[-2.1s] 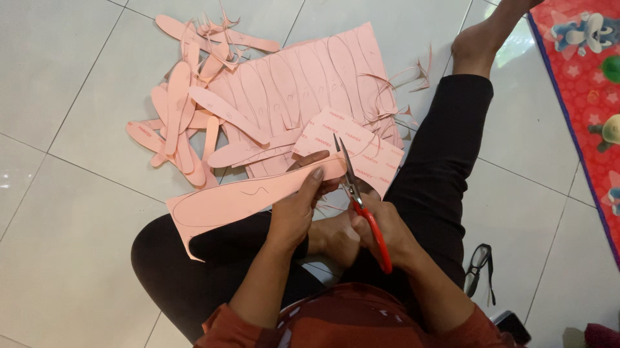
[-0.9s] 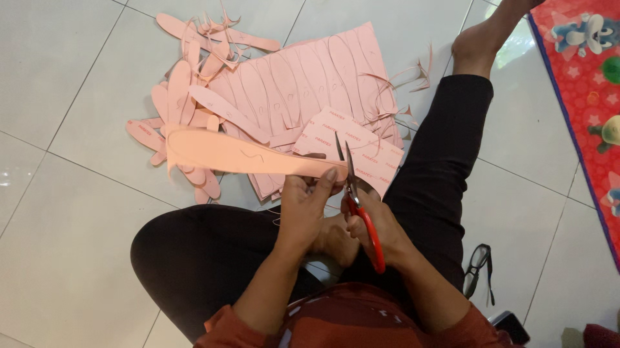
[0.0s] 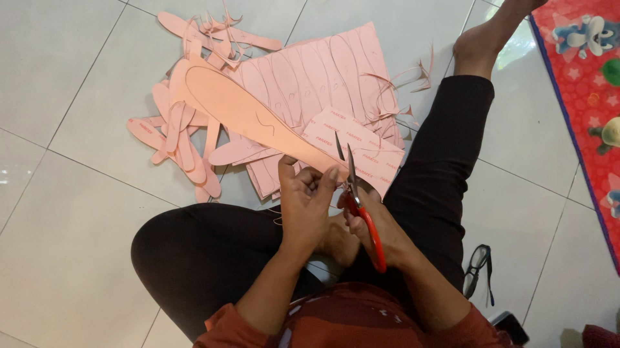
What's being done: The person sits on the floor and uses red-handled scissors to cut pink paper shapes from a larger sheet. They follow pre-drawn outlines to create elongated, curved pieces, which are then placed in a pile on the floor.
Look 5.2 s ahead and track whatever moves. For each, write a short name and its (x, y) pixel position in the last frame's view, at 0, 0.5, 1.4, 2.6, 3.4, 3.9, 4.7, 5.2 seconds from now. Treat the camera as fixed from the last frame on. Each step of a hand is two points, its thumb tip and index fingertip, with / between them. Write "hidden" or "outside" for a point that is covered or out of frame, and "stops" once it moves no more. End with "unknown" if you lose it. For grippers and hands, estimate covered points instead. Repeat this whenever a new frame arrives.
long pink paper piece with drawn outline: (262, 123) (267, 109) (278, 98) (305, 107) (311, 118) (311, 126) (320, 145) (315, 155)
left hand: (335, 170)/(311, 149) (329, 171)/(299, 141) (320, 162)/(302, 134) (332, 170)/(311, 141) (329, 166)/(315, 142) (315, 148)/(301, 128) (327, 162)/(311, 140) (310, 151)/(296, 131)
right hand: (354, 219)/(341, 203) (355, 225)/(353, 219) (343, 214)/(355, 220) (345, 207)/(354, 216) (340, 203)/(336, 188) (341, 206)/(344, 208) (328, 213)/(328, 181) (337, 214)/(338, 205)

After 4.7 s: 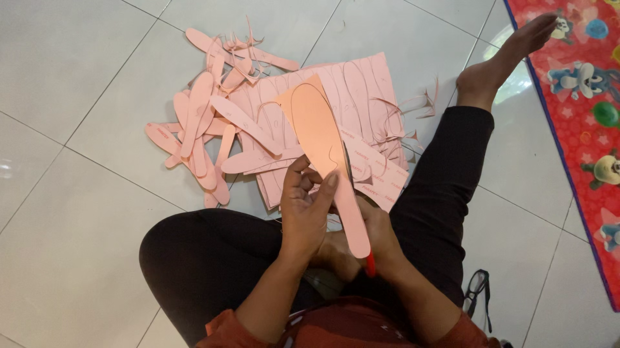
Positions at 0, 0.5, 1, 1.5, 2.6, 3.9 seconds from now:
long pink paper piece with drawn outline: (328, 160) (323, 170) (336, 188) (335, 191) (343, 214) (341, 233)
left hand: (335, 177)/(321, 156) (319, 166)/(307, 146) (337, 180)/(328, 163) (332, 178)/(324, 160) (340, 181)/(336, 169) (345, 182)/(344, 169)
right hand: (331, 228)/(333, 196) (339, 230)/(341, 221) (340, 229)/(340, 195) (347, 224)/(343, 206) (350, 217)/(340, 210) (361, 223)/(348, 208)

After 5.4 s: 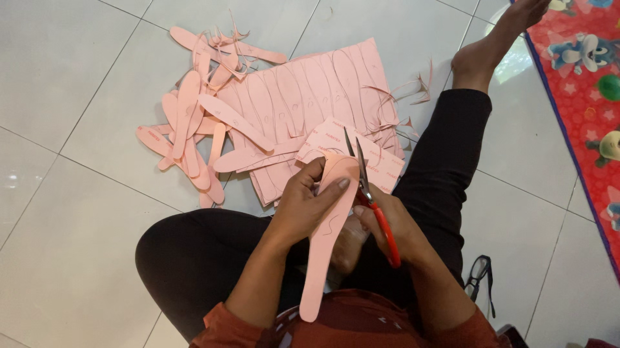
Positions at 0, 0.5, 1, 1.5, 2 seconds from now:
long pink paper piece with drawn outline: (326, 230) (308, 236) (299, 202) (288, 192) (280, 193)
left hand: (346, 182)/(347, 172) (339, 191)/(342, 180) (321, 182)/(332, 175) (337, 171)/(342, 167) (332, 176)/(337, 169)
right hand: (360, 209)/(348, 192) (366, 222)/(367, 219) (367, 204)/(364, 215) (355, 197)/(340, 197) (362, 202)/(347, 214)

